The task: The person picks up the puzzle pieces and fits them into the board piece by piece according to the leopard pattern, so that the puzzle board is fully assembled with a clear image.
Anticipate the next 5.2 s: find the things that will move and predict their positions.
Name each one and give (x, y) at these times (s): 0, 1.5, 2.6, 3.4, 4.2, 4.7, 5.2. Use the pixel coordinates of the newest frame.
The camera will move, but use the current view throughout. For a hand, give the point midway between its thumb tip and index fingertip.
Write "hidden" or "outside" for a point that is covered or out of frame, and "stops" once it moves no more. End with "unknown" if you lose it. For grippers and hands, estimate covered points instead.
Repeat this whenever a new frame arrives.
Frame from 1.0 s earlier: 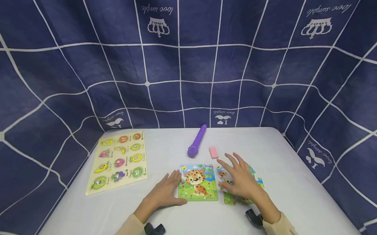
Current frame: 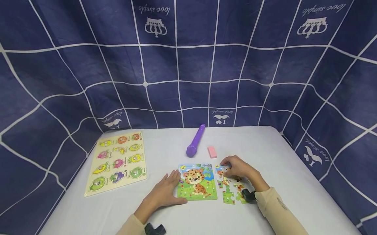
sky and leopard-ear corner puzzle piece: (221, 170) (220, 170) (185, 171) stops
right hand: (221, 173) (220, 172) (187, 174) (187, 173) (184, 174) (185, 174) (202, 175)

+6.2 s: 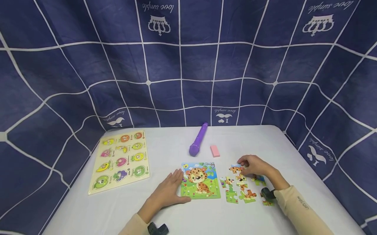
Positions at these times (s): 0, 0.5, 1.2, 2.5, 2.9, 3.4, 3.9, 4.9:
leopard forehead puzzle piece: (237, 169) (236, 169) (236, 169) (235, 165) (233, 166) (220, 167) (206, 168) (198, 169)
right hand: (239, 171) (239, 172) (240, 172) (239, 168) (237, 168) (224, 170) (208, 170) (200, 172)

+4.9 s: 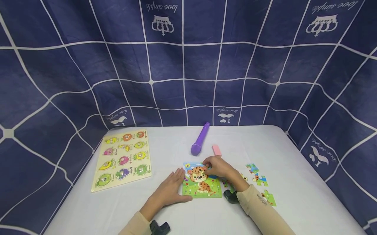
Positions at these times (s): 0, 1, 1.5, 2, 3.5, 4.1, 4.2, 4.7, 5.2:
right hand: (201, 171) (200, 172) (201, 170) (208, 172) (255, 170) stops

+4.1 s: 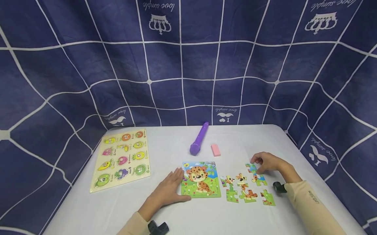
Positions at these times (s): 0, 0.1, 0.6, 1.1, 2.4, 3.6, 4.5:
sky and tree corner puzzle piece: (252, 168) (252, 168) (253, 167) (252, 167) (245, 167) (214, 167) (210, 167)
right hand: (255, 172) (255, 172) (255, 171) (255, 172) (248, 171) (216, 170) (210, 171)

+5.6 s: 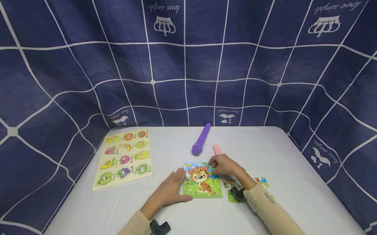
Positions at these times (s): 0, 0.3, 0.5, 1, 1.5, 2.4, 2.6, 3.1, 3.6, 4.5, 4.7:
right hand: (209, 172) (208, 172) (207, 172) (208, 169) (213, 171) (230, 182) (230, 183) (230, 184) (232, 186) (232, 183) (231, 181)

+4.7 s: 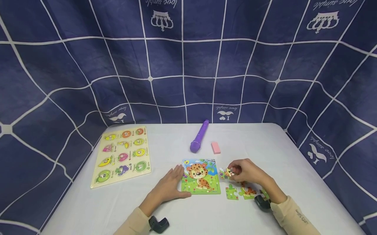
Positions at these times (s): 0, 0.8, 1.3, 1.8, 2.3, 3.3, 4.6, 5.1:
leopard cheek and flower puzzle piece: (226, 174) (218, 173) (197, 175) (190, 174) stops
right hand: (229, 178) (220, 177) (199, 179) (192, 179) (191, 178) (189, 179) (199, 178) (220, 177)

